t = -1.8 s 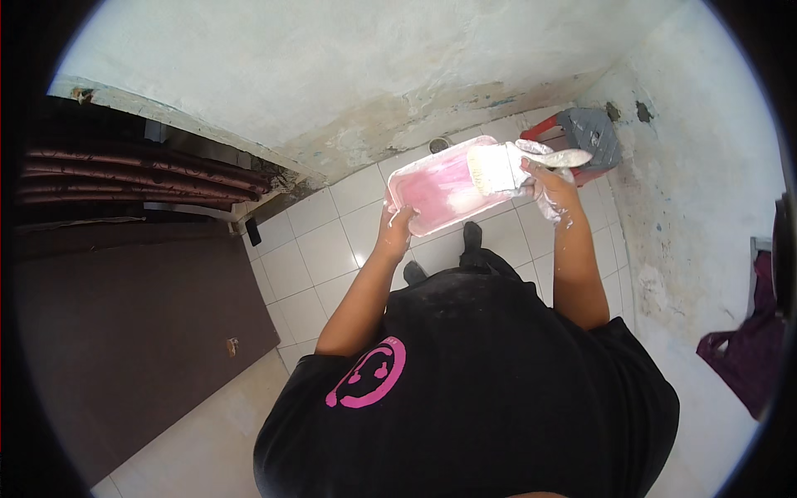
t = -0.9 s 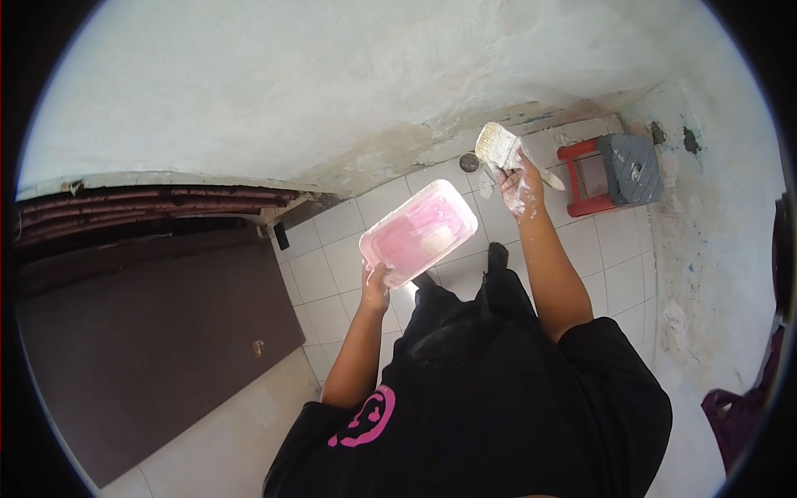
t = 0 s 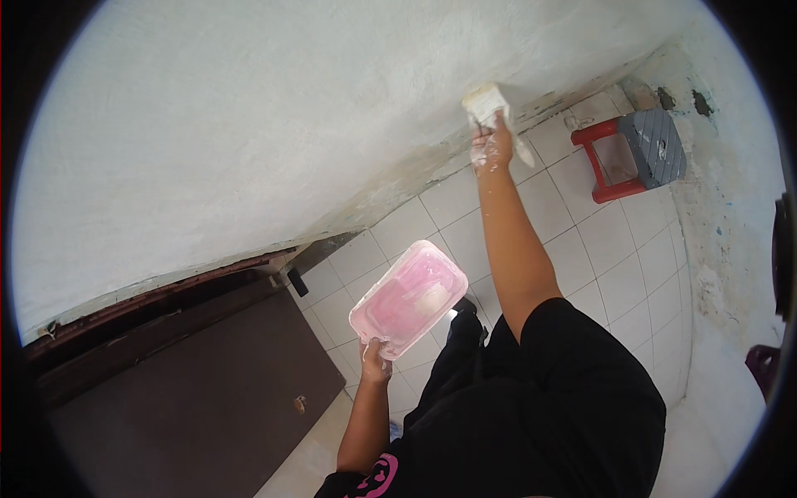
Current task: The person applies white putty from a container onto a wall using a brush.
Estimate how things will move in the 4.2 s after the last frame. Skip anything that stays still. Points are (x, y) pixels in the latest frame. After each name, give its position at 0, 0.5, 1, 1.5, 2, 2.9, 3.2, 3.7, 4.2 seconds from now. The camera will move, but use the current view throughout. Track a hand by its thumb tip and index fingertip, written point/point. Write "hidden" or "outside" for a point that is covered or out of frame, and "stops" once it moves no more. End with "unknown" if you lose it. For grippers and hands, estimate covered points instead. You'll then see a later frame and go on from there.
pink plastic container: (408, 300) (416, 295) (421, 296) (417, 292) (398, 278) (438, 305) (480, 288) (502, 275) (433, 274)
wide paintbrush: (494, 116) (499, 111) (494, 129) (549, 175) (544, 274) (473, 330) (519, 309) (591, 221) (554, 162)
left hand: (376, 339)/(372, 316) (385, 332)/(379, 307) (390, 333)/(384, 310) (387, 329)/(380, 306) (368, 314)/(359, 282) (390, 334)/(383, 291) (432, 324)/(424, 281) (459, 309)/(442, 273) (403, 317)/(388, 289)
right hand: (504, 112)/(493, 112) (507, 107)/(504, 104) (495, 116)/(499, 119) (564, 172)/(560, 155) (553, 289)/(555, 236) (493, 347)/(484, 336) (541, 328)/(532, 316) (601, 230)/(584, 201) (579, 163)/(550, 154)

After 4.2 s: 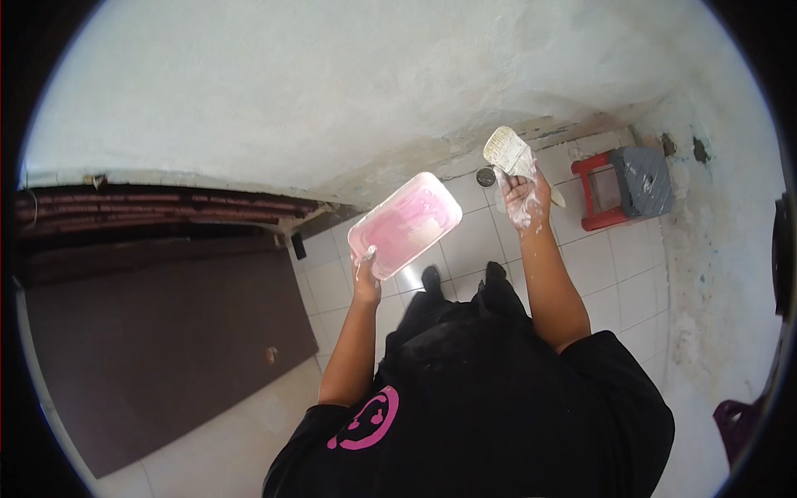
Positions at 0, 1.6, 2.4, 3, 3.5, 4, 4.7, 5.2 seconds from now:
pink plastic container: (405, 227) (373, 234) (382, 219) (390, 214) (386, 215) (385, 206) stops
wide paintbrush: (516, 158) (489, 124) (499, 147) (500, 110) (510, 115) (504, 129) (487, 125) (485, 125)
left hand: (373, 252)/(368, 232) (335, 246)/(341, 229) (344, 228)/(350, 215) (353, 228)/(355, 207) (344, 229)/(347, 210) (344, 217)/(352, 200) (344, 219)/(351, 205) (340, 212)/(352, 205)
right hand: (534, 160)/(515, 153) (490, 117)/(499, 118) (500, 138)/(504, 141) (507, 112)/(510, 113) (516, 116)/(517, 115) (512, 134)/(514, 126) (486, 126)/(488, 123) (481, 128)/(479, 128)

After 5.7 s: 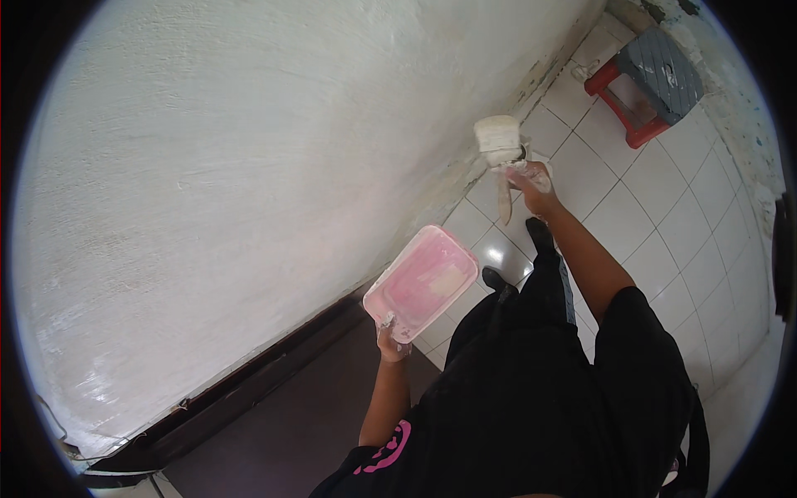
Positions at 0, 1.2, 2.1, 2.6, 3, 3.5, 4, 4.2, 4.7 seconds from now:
pink plastic container: (421, 283) (429, 293) (432, 295) (433, 295) (427, 292) (445, 283) (446, 289) (440, 285) (454, 254)
wide paintbrush: (501, 153) (441, 157) (460, 165) (444, 162) (436, 178) (498, 239) (450, 242) (473, 233) (565, 131)
left hand: (390, 318)/(391, 297) (397, 325)/(398, 299) (395, 325)/(397, 300) (399, 329)/(399, 307) (400, 328)/(401, 306) (418, 314)/(417, 292) (421, 320)/(423, 299) (419, 319)/(421, 297) (439, 293)/(442, 272)
right hand: (504, 185)/(497, 156) (442, 153)/(450, 155) (451, 167)/(467, 157) (438, 164)/(451, 157) (436, 178)/(438, 172) (490, 243)/(497, 230) (444, 254)/(455, 235) (467, 251)/(478, 219) (565, 122)/(564, 120)

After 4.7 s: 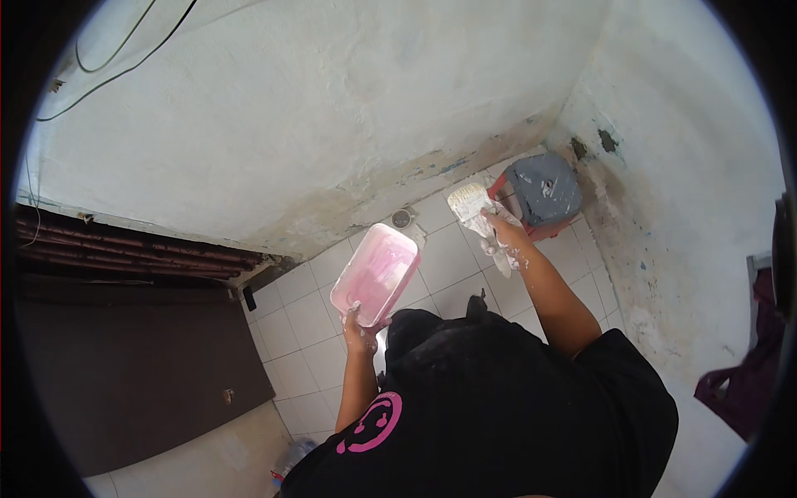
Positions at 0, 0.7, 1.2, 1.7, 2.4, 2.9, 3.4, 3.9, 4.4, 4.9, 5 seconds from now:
pink plastic container: (375, 276) (401, 174) (374, 164) (395, 159) (407, 149) (419, 144) (420, 145) (420, 147) (422, 154) (425, 159) (426, 159)
wide paintbrush: (479, 215) (495, 147) (498, 28) (490, 53) (499, 57) (501, 64) (502, 77) (474, 114) (480, 116) (472, 106) (469, 108)
left hand: (360, 301)/(359, 290) (370, 190)/(368, 182) (352, 186)/(350, 184) (374, 179)/(369, 178) (381, 167)/(376, 161) (390, 164)/(380, 152) (392, 167)/(382, 156) (394, 160)/(382, 146) (396, 166)/(391, 160) (397, 174)/(391, 164) (396, 174)/(391, 164)
right hand: (482, 211)/(481, 209) (493, 137)/(491, 141) (495, 21)/(494, 26) (485, 43)/(492, 45) (498, 50)/(497, 52) (495, 53)/(495, 60) (493, 67)/(497, 78) (500, 118)/(483, 106) (513, 123)/(494, 118) (489, 110)/(488, 109) (482, 113)/(483, 107)

